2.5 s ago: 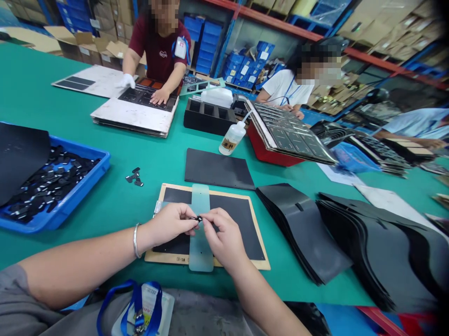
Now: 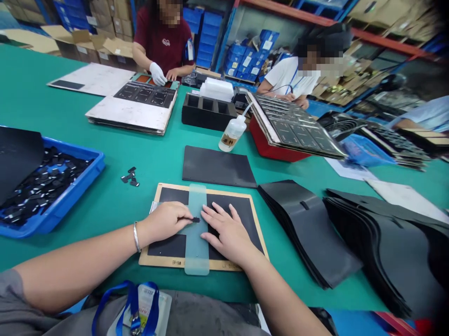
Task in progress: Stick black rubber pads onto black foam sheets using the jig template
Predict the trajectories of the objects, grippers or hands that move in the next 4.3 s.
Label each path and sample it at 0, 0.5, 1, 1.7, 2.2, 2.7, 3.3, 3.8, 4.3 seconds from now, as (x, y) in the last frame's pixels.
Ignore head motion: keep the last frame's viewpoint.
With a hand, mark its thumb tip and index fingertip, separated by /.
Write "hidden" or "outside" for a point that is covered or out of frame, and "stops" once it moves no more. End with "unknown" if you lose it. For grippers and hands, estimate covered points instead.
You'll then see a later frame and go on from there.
translucent green T-shaped jig template: (194, 229) (194, 229) (194, 229) (194, 229) (182, 217) (144, 211) (141, 210) (190, 226) (194, 229)
black foam sheet: (208, 227) (208, 227) (208, 227) (208, 227) (208, 227) (199, 224) (247, 218) (329, 232) (311, 223)
small black rubber pad: (196, 219) (197, 219) (196, 219) (195, 220) (194, 219) (194, 218) (230, 207) (304, 206) (306, 206)
small black rubber pad: hidden hidden hidden hidden hidden hidden hidden (174, 189) (189, 214)
left hand: (191, 220)/(195, 221) (194, 220)/(198, 222) (194, 225)/(194, 226) (183, 233)/(189, 229) (171, 184)/(171, 190) (164, 177)/(161, 189) (166, 177)/(163, 190) (176, 189)/(172, 196) (190, 216)/(185, 218)

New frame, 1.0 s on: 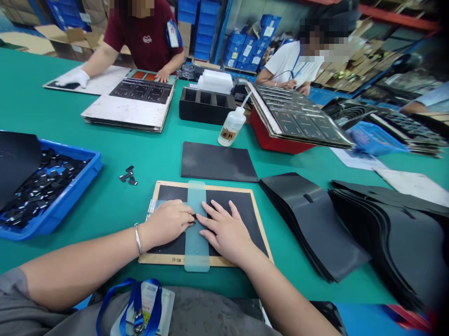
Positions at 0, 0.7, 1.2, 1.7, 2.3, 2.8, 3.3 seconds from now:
translucent green T-shaped jig template: (194, 228) (194, 228) (179, 215) (140, 211) (137, 210) (189, 224) (192, 226)
black foam sheet: (210, 222) (210, 222) (210, 222) (200, 221) (247, 214) (334, 226) (313, 217)
small black rubber pad: (194, 217) (193, 218) (194, 216) (194, 216) (230, 203) (308, 199) (309, 199)
small black rubber pad: hidden hidden hidden hidden hidden (171, 187) (186, 211)
left hand: (193, 222)/(193, 224) (182, 231)/(189, 227) (168, 182)/(168, 188) (159, 175)/(157, 187) (161, 175)/(159, 188) (172, 187)/(170, 194) (187, 213)/(182, 216)
right hand: (201, 230)/(196, 216) (197, 225)/(194, 217) (204, 236)/(202, 206) (242, 223)/(249, 206) (330, 230)/(322, 224) (375, 252)/(375, 257) (263, 213)/(259, 210)

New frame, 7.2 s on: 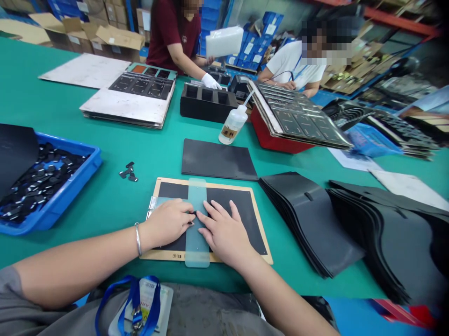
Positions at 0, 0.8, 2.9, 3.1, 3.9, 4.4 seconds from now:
translucent green T-shaped jig template: (194, 224) (175, 208) (192, 224) stops
small black rubber pad: (193, 213) (312, 198) (312, 198) (312, 198) hidden hidden
left hand: (193, 222)/(193, 220) (170, 177)/(174, 186) (181, 203)/(190, 198) (188, 215)/(193, 194) (187, 215)/(190, 218) (186, 216)/(190, 220)
right hand: (200, 227)/(196, 213) (216, 230)/(206, 205) (369, 253)/(403, 256) (310, 224)/(310, 218) (195, 215)/(193, 216) (193, 217)/(192, 215)

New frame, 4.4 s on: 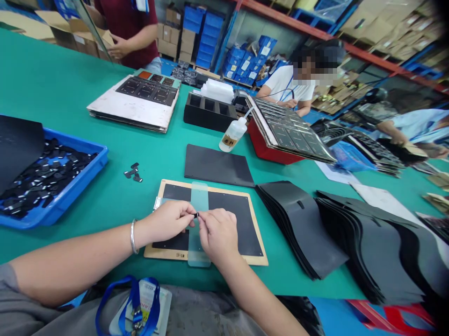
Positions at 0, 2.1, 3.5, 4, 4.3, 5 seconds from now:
translucent green T-shaped jig template: (195, 227) (195, 227) (103, 206) (110, 220) (114, 198) (114, 198)
black foam sheet: (214, 220) (214, 220) (206, 222) (238, 221) (262, 220) (308, 218)
small black rubber pad: (196, 215) (197, 216) (196, 214) (229, 211) (254, 209) (303, 205)
left hand: (192, 216)/(196, 220) (197, 229)/(203, 214) (61, 224)/(72, 227) (122, 207)/(124, 200) (189, 195)/(190, 192) (180, 200)/(186, 198)
right hand: (200, 218)/(197, 216) (363, 261)/(361, 244) (252, 219)/(248, 217) unknown

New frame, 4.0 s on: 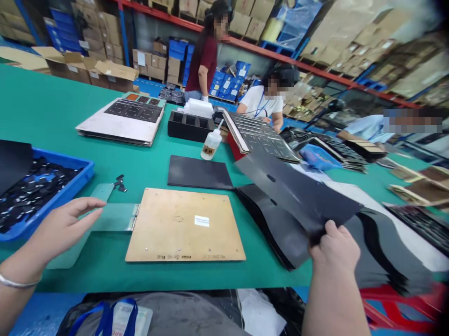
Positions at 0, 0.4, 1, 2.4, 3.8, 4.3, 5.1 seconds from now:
translucent green T-shaped jig template: (91, 220) (91, 198) stops
black foam sheet: (220, 220) (242, 219) (280, 216) stops
black foam sheet: (199, 173) (199, 173) (199, 173) (199, 171) (224, 136) (202, 195) (183, 245)
small black rubber pad: (211, 212) (234, 208) (274, 201) stops
left hand: (104, 210)/(106, 205) (166, 196)/(168, 195) (160, 203)/(166, 201) (158, 202)/(165, 201) (196, 187)/(194, 180) (185, 176)/(188, 183) (156, 224)/(160, 213)

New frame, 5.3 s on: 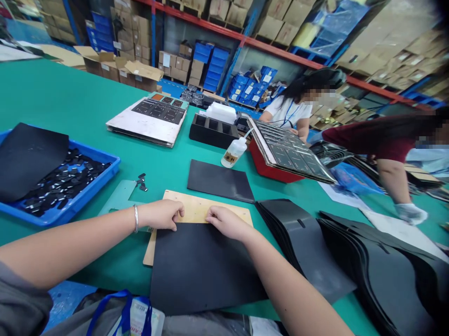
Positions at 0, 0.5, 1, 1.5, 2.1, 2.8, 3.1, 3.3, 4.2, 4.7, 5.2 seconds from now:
black foam sheet: (206, 265) (205, 234) (204, 229) (204, 231) (204, 234) (216, 238) stops
left hand: (174, 230)/(181, 220) (181, 200)/(181, 204) (175, 195)/(178, 195) (173, 197)/(177, 197) (183, 214)/(183, 196) (182, 263)/(195, 236) (149, 290)/(171, 262) (140, 265)/(149, 245) (145, 178)/(143, 177) (145, 176)/(143, 176) (151, 177)/(150, 176)
right hand: (208, 218)/(208, 222) (211, 204)/(213, 209) (208, 200)/(207, 203) (206, 201)/(209, 203) (206, 202)/(209, 205) (195, 273)/(188, 248) (197, 292)/(189, 262) (202, 292)/(193, 269) (209, 242)/(202, 231) (210, 241)/(204, 234) (214, 239)/(208, 234)

